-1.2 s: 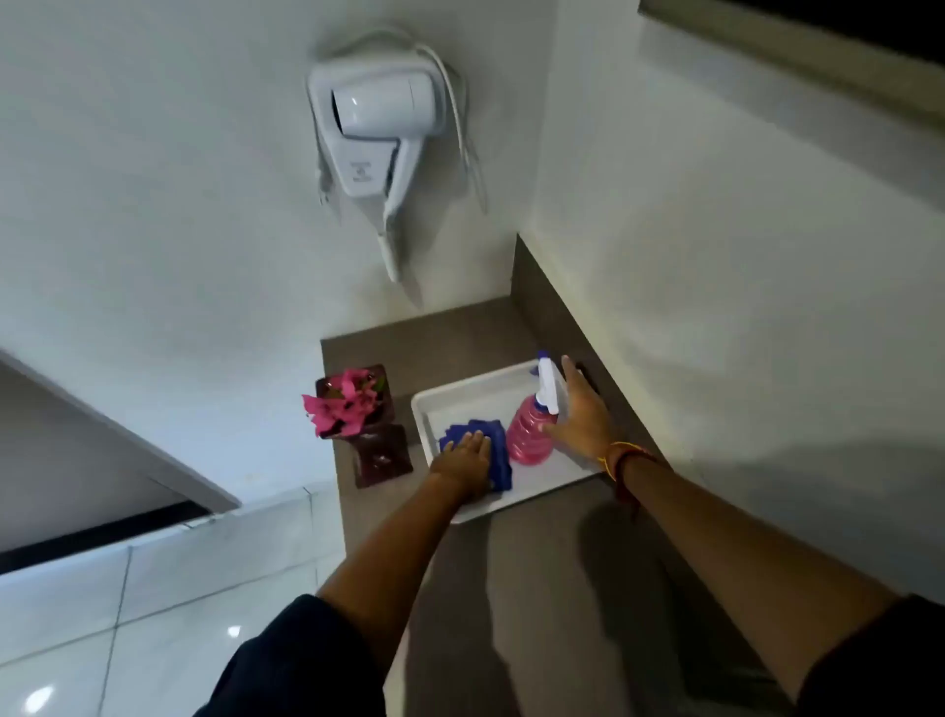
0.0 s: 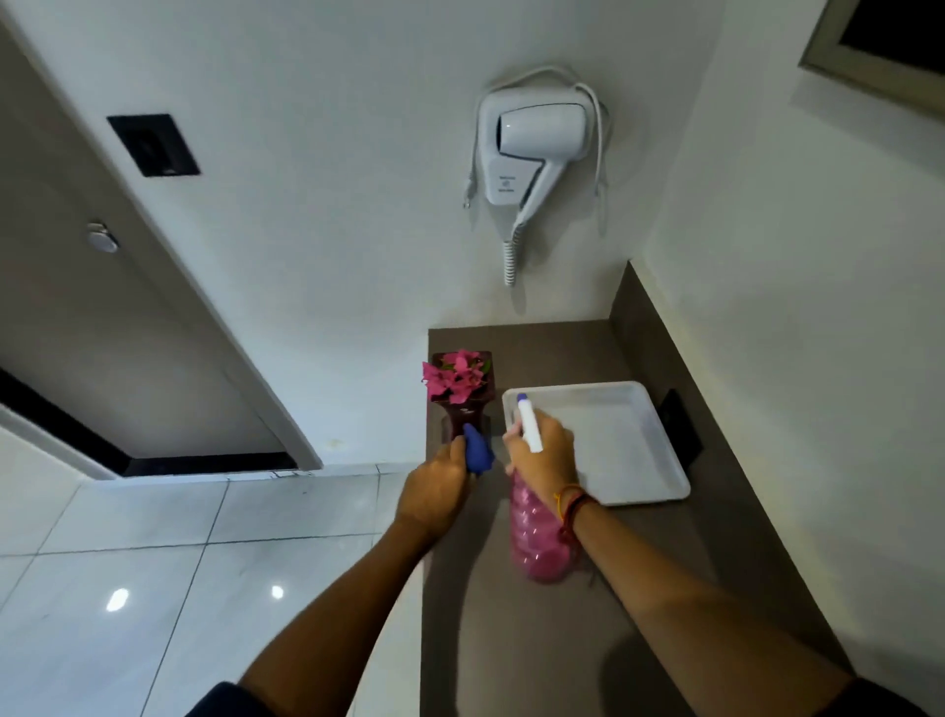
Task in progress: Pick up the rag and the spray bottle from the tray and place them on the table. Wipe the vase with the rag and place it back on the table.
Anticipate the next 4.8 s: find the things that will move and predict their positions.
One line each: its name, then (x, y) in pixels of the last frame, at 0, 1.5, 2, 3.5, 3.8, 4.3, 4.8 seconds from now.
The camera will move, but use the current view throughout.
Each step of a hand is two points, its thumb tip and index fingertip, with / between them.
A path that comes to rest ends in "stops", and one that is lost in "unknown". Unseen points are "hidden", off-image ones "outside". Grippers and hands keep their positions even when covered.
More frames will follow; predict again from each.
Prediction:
blue rag: (475, 449) (485, 451) (471, 457) (485, 435) (441, 448) (467, 458) (448, 473)
pink spray bottle: (539, 510) (620, 415) (604, 436) stops
left hand: (473, 467)/(465, 441) (471, 475)/(472, 444) (470, 470)/(462, 456) (499, 446)/(465, 424) (455, 458)/(440, 453) (490, 470)/(459, 439) (476, 487)/(459, 457)
right hand: (515, 431)/(514, 434) (614, 370)/(621, 371) (551, 443)/(575, 442) (476, 417)/(486, 372) (477, 416)/(488, 353) stops

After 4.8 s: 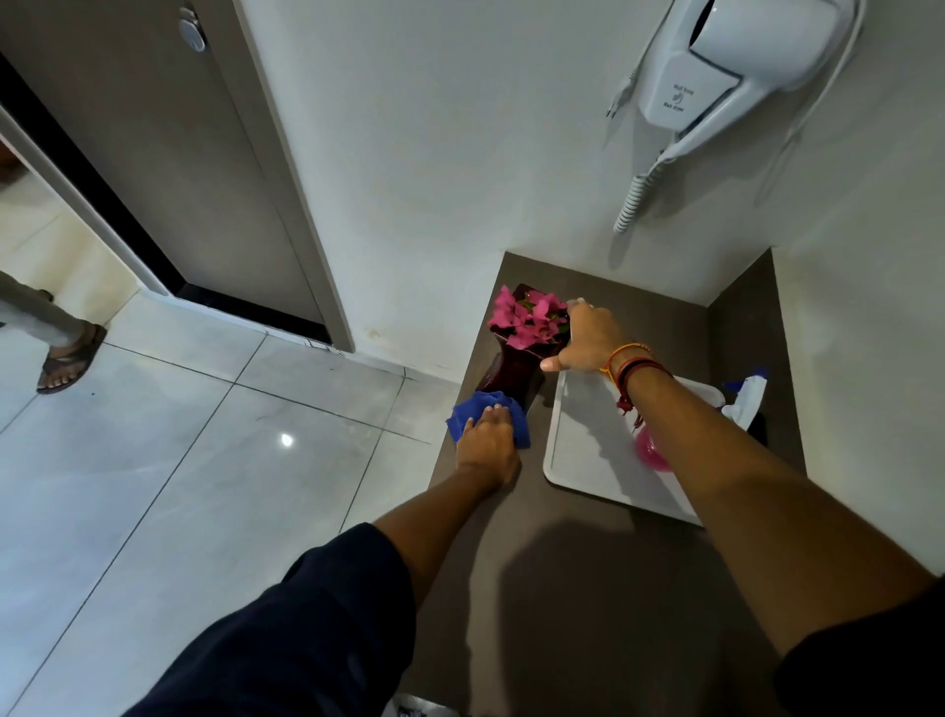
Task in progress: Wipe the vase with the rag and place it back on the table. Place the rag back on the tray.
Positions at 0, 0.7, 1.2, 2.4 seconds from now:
blue rag: (489, 417) (470, 383) (516, 387) (602, 439)
left hand: (513, 441)/(504, 405) (475, 407)/(479, 388) (540, 423)/(516, 374) (589, 474)/(607, 432)
right hand: (541, 369)/(571, 309) (544, 373)/(574, 309) (542, 371)/(574, 313) (630, 430)/(613, 430)

